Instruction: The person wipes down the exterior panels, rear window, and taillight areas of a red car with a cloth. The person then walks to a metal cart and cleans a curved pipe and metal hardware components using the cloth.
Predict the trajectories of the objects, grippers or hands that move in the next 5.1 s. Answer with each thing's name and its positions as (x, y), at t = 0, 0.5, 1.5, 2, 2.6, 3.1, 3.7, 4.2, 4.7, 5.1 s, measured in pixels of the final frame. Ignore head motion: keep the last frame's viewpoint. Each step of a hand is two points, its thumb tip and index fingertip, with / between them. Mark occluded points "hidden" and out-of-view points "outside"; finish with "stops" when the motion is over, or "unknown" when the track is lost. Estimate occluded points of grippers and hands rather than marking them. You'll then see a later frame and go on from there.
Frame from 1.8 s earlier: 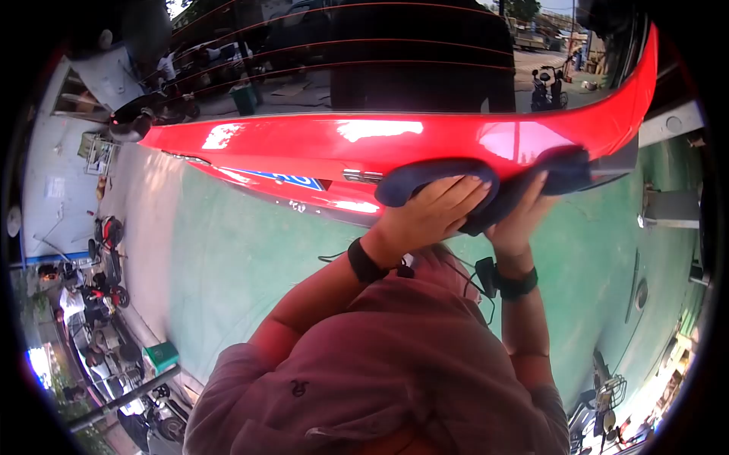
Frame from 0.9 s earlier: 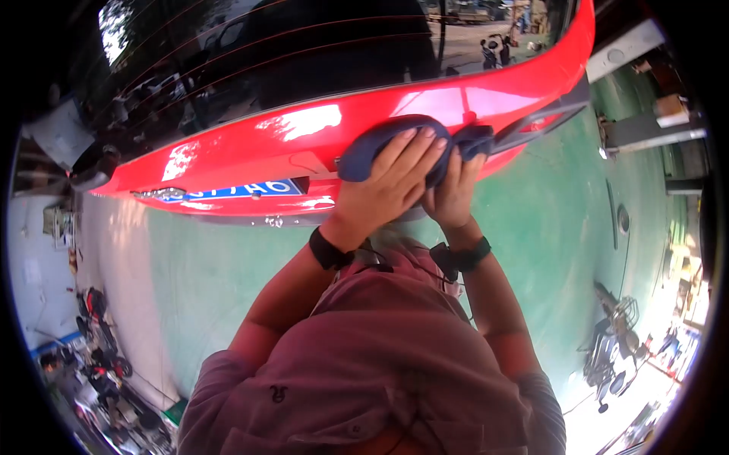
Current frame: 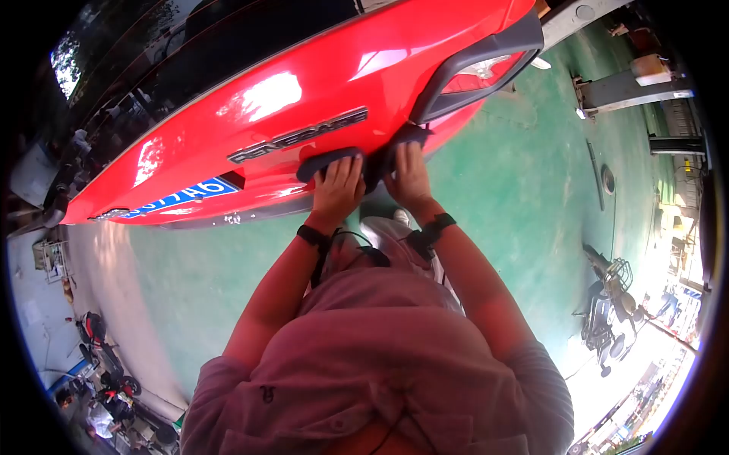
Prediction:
dark blue cloth: (374, 163) (380, 161) (298, 178) (292, 161) (115, 228) (113, 206) (115, 202) (220, 182) (163, 210) (121, 219)
left hand: (363, 182)/(353, 156) (366, 176)/(366, 155) (300, 185)/(264, 181) (246, 197)/(238, 173) (78, 245)/(62, 229) (126, 214)/(101, 208) (120, 209)/(98, 194) (207, 181)/(171, 147) (130, 214)/(110, 218) (97, 219)/(81, 217)
right hand: (386, 173)/(398, 142) (394, 161)/(394, 145) (324, 179)/(306, 172) (278, 144)/(271, 88) (140, 195)/(116, 174) (112, 202)/(95, 179) (139, 201)/(115, 189) (252, 140)/(229, 89) (184, 189)/(158, 170) (124, 199)/(103, 174)

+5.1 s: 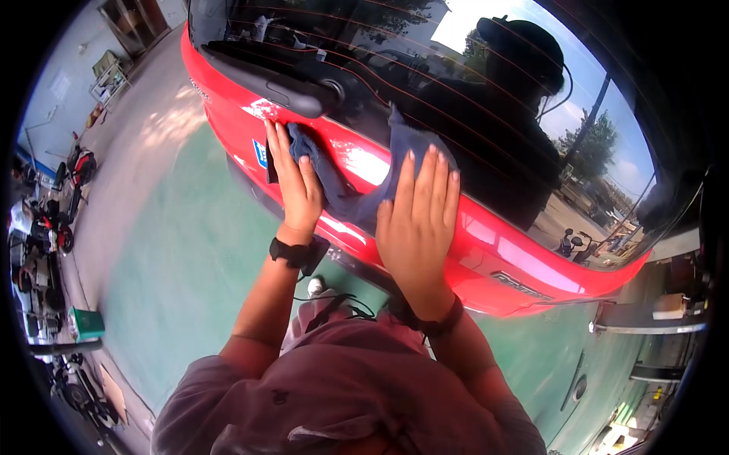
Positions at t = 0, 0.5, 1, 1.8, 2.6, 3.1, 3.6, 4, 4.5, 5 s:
dark blue cloth: (362, 202) (321, 138) (327, 149) (274, 126) (405, 222) (431, 261) (412, 251) (387, 234) (364, 225) (261, 174)
left hand: (305, 154)/(279, 122) (293, 118)/(288, 101) (312, 116)/(297, 82) (241, 90)/(232, 69) (392, 209)/(386, 172) (421, 261)/(439, 250) (390, 253)/(397, 235) (364, 241)/(375, 218) (341, 219)/(354, 204) (225, 142)/(209, 126)
right hand: (397, 198)/(414, 156) (371, 92)/(356, 28) (374, 155)/(364, 101) (309, 157)/(310, 117) (435, 243)/(455, 218) (439, 256)/(467, 244) (427, 260)/(442, 239) (399, 244)/(416, 227) (369, 244)/(385, 222) (260, 176)/(251, 150)

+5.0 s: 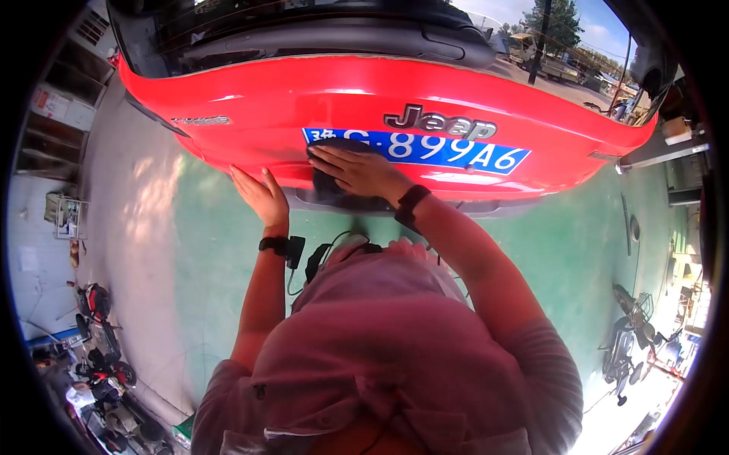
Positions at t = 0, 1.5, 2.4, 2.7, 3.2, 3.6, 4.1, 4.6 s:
dark blue cloth: (339, 176) (508, 194) (283, 180) (246, 155) (289, 163) (321, 165) (203, 104) (271, 110)
left hand: (270, 170)/(238, 164) (475, 205)/(480, 197) (228, 166)/(222, 157) (288, 136)/(251, 126) (280, 145)/(270, 126) (274, 197)/(267, 182) (170, 81)/(147, 64) (233, 84)/(204, 60)
right hand: (337, 180)/(314, 159) (540, 196)/(545, 177) (346, 186)/(322, 170) (322, 187)/(310, 167) (336, 192)/(330, 181) (353, 148)/(341, 135) (234, 122)/(218, 88) (337, 116)/(332, 91)

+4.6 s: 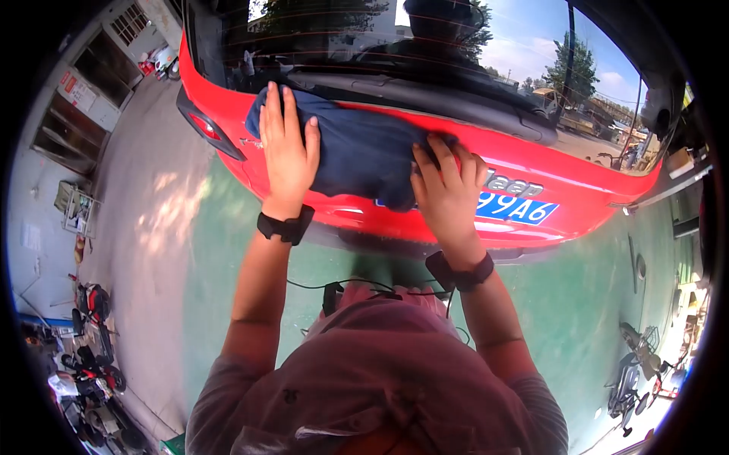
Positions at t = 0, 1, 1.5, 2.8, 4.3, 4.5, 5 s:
dark blue cloth: (359, 154) (502, 188) (509, 189) (241, 78) (249, 70) (237, 40) outside
left hand: (318, 119)/(292, 88) (479, 177)/(463, 144) (491, 177)/(482, 147) (246, 44)/(255, 10) (215, 65)/(202, 60) (199, 11)/(191, 8) outside
right hand: (418, 169)/(419, 146) (525, 177)/(543, 144) (537, 186)/(560, 159) (278, 133)/(269, 106) (254, 23)/outside (257, 9)/outside outside

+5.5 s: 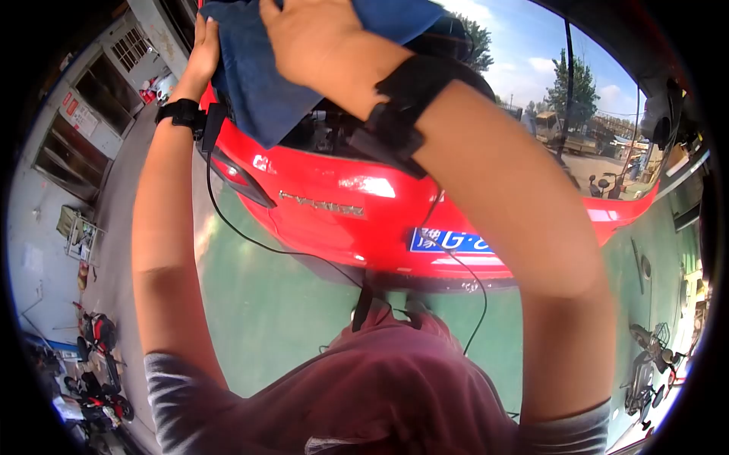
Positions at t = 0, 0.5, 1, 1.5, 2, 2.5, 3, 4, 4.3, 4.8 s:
dark blue cloth: (268, 74) (291, 194) (439, 222) (339, 200) (316, 229) (341, 236) (347, 245) (356, 249) (348, 238) (273, 228)
left hand: (225, 26)/(206, 16) (289, 181)/(257, 142) (414, 221)/(415, 180) (297, 188)/(267, 160) (293, 220)/(286, 201) (305, 222)/(284, 202) (351, 235)/(332, 217) (344, 255)/(314, 235) (337, 244)/(309, 230) (260, 222)/(246, 201)
right hand: (261, 37)/(257, 3) (321, 220)/(305, 192) (485, 226)/(505, 196) (378, 211)/(365, 169) (330, 237)/(313, 219) (390, 233)/(370, 218) (382, 260)/(379, 237) (379, 254)/(361, 242) (366, 246)/(346, 225) (281, 249)/(272, 235)

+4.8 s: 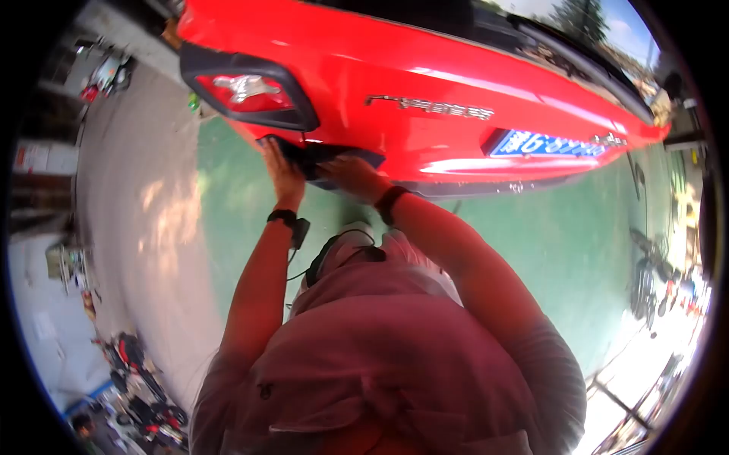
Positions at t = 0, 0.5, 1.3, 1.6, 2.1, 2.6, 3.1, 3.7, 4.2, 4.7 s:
dark blue cloth: (317, 162) (387, 183) (451, 182) (408, 173) (372, 168) (320, 107) (246, 103) (251, 97) (290, 45) (350, 53)
left hand: (293, 160)/(270, 138) (348, 189)/(348, 162) (433, 184)/(452, 175) (367, 185)/(371, 163) (335, 176)/(332, 154) (312, 156)/(298, 142) (178, 132)/(172, 123) (208, 89)/(187, 78) (204, 59)/(194, 41) (304, 119)/(290, 104)
right hand: (336, 185)/(319, 171) (440, 197)/(421, 183) (476, 181)/(466, 172) (433, 166)/(449, 163) (393, 167)/(402, 143) (307, 95)/(278, 69) (232, 100)/(203, 72) (295, 113)/(274, 80) (253, 66)/(247, 14) (298, 60)/(276, 10)

